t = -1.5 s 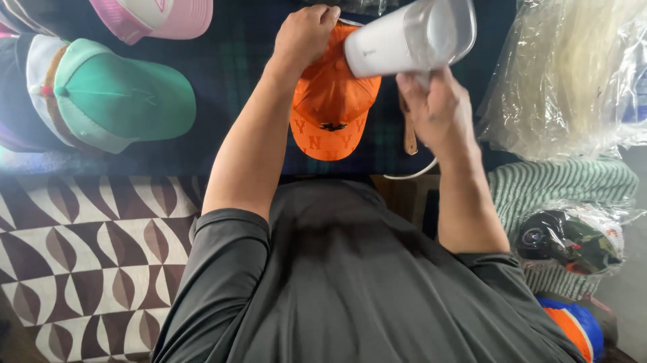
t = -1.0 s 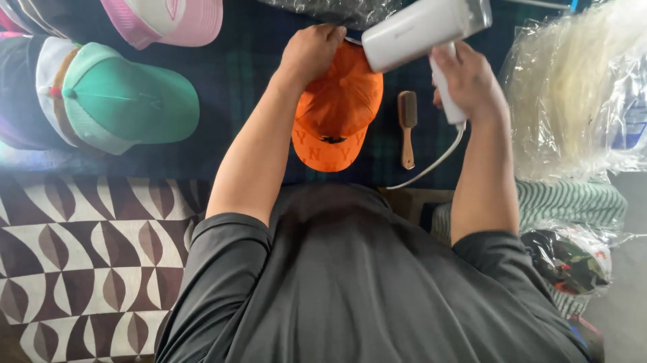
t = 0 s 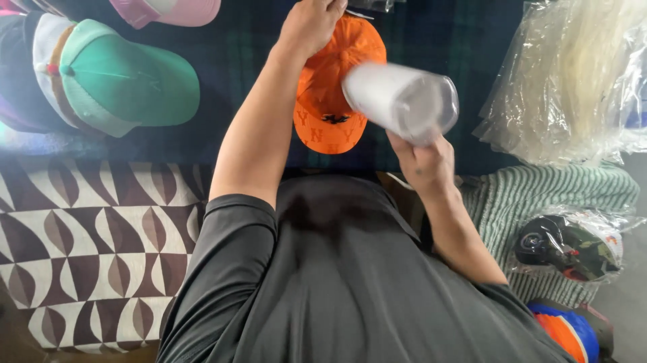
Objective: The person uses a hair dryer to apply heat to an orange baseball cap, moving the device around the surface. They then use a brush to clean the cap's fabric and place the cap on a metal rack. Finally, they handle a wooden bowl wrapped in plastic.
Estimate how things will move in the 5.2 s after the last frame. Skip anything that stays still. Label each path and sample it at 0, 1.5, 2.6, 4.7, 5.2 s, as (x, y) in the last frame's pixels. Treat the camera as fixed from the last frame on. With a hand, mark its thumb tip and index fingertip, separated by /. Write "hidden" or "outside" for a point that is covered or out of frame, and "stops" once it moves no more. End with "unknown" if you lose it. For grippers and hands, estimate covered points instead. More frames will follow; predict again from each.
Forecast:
white handheld dryer: (398, 99) (278, 141) (253, 97) (383, 137) (297, 156)
left hand: outside (299, 162)/(300, 169) (274, 130)/(270, 125) (363, 136)/(361, 136) (296, 172)/(276, 163)
right hand: (393, 136)/(412, 115) (382, 39)/(382, 16) (372, 35)/(367, 14) (366, 35)/(359, 38) (367, 40)/(364, 20)

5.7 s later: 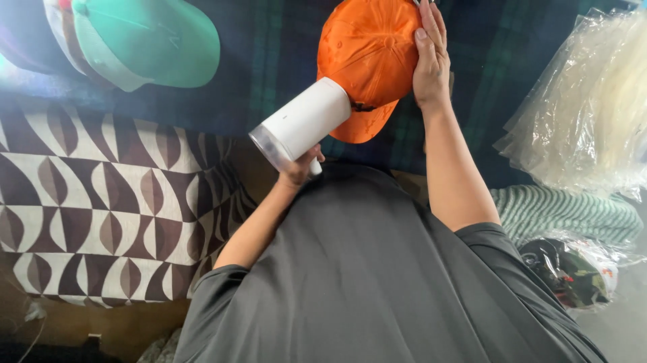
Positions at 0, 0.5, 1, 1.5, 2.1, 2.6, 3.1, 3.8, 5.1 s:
white handheld dryer: (301, 123) (279, 78) outside outside (274, 18) (311, 106) (297, 60) (453, 115) (421, 111)
orange baseball cap: (368, 65) (367, 66) (361, 81) (365, 70) (365, 67) (367, 63) (372, 69) (369, 66) (366, 73)
left hand: (319, 144)/(319, 155) (288, 112)/(283, 107) (404, 30)/outside (282, 8)/(275, 21) (275, 54)/(273, 61) (308, 122)/(290, 77) (307, 100)/(263, 46) (392, 161)/(412, 147) (365, 15)/(379, 3)
right hand: (422, 31)/(423, 3) (420, 32)/(420, 5) (417, 38)/(417, 18) (420, 39)/(417, 13) (419, 36)/(418, 10) (416, 40)/(414, 15) (425, 61)/(430, 40) (385, 168)/(400, 126) (415, 153)/(442, 124)

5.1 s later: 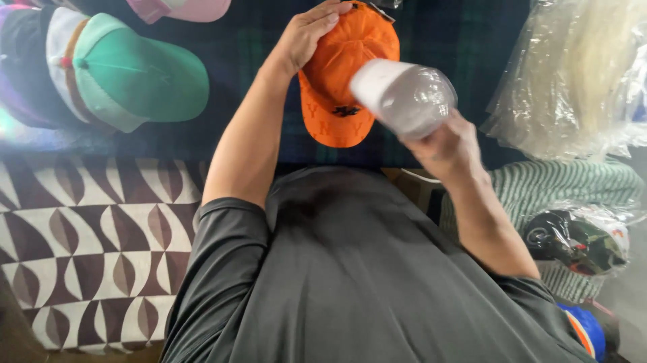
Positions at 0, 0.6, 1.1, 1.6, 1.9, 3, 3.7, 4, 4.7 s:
white handheld dryer: (402, 96) (397, 136) (433, 66) (446, 43) (452, 92) (438, 71) (432, 56) (443, 75) (446, 70)
left hand: (335, 19)/(347, 7) (335, 18)/(347, 5) (333, 21)/(344, 8) (333, 19)/(346, 10) (370, 19)/(376, 6) (383, 7)/(380, 12) (381, 7)/(380, 11) (379, 8)/(378, 13) outside/(374, 3)
right hand: (404, 136)/(424, 105) (404, 172)/(425, 137) (422, 100)/(433, 96) (435, 75)/(440, 67) (443, 116)/(442, 114) (437, 87)/(421, 96) (437, 66)/(419, 87) (442, 93)/(430, 111) (445, 93)/(436, 100)

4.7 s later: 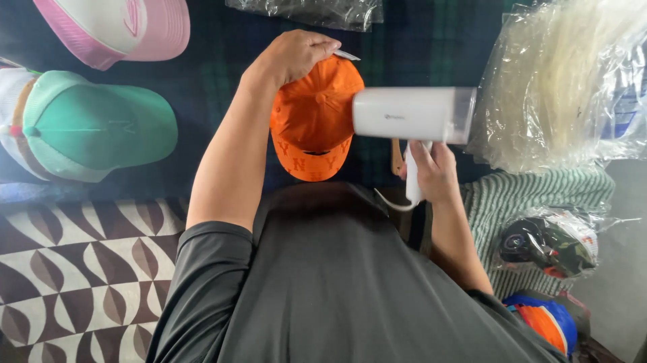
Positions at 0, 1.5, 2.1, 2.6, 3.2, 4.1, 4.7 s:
white handheld dryer: (413, 114) (386, 23) (377, 34) (413, 93) (400, 98) (372, 41) (392, 46)
left hand: (334, 43)/(337, 47) (296, 91)/(313, 88) (300, 91)/(313, 88) (303, 91)/(312, 87) (339, 21)/outside (275, 61)/(284, 53) (265, 66)/(279, 63)
right hand: (413, 139)/(406, 141) (399, 35)/(400, 54) (390, 42)/(387, 61) (419, 112)/(409, 119) (405, 113)/(405, 130) (381, 91)/(404, 72) (400, 93)/(408, 84)

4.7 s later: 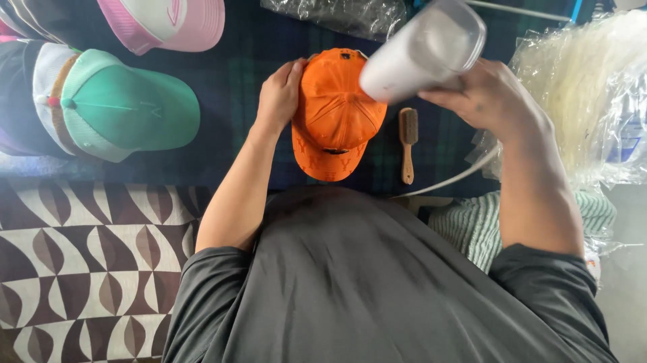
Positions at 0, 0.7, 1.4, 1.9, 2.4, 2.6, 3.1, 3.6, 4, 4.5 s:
white handheld dryer: (422, 52) (137, 55) (389, 42) (394, 53) (262, 45) (286, 19) (270, 38) outside (249, 73) (248, 91)
orange baseball cap: (337, 113) (337, 112) (333, 122) (331, 130) (338, 113) (336, 112) (339, 114) stops
left hand: (297, 63)/(308, 63) (212, 84)/(204, 78) (377, 93)/(351, 53) (370, 88)/(345, 42) (254, 83)/(253, 68) (268, 46)/(264, 46) (258, 71)/(252, 65) (298, 23)/(279, 25) (250, 105)/(241, 106) (260, 116)/(254, 118)
right hand: (426, 96)/(433, 90) (293, 141)/(291, 119) (383, 95)/(381, 85) (382, 98)/(390, 79) (383, 97)/(381, 87) (383, 97)/(382, 87) (382, 95)/(380, 88) (383, 98)/(380, 88) (384, 87)/(382, 78) (384, 87)/(383, 78)

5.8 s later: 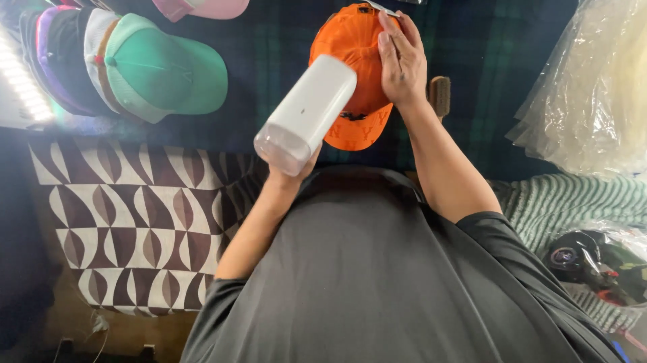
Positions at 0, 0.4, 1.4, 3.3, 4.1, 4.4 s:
white handheld dryer: (306, 113) (293, 129) (273, 85) (401, 130) (474, 58) (443, 107)
left hand: (331, 131)/(313, 114) (318, 142)/(305, 134) (290, 111)/(283, 108) (349, 10)/outside (345, 17)/(358, 7) (344, 20)/(355, 13)
right hand: (385, 38)/(383, 15) (387, 36)/(386, 14) (389, 38)/(385, 16) (403, 162)/(424, 139) (457, 83)/(452, 97) (437, 126)/(436, 130)

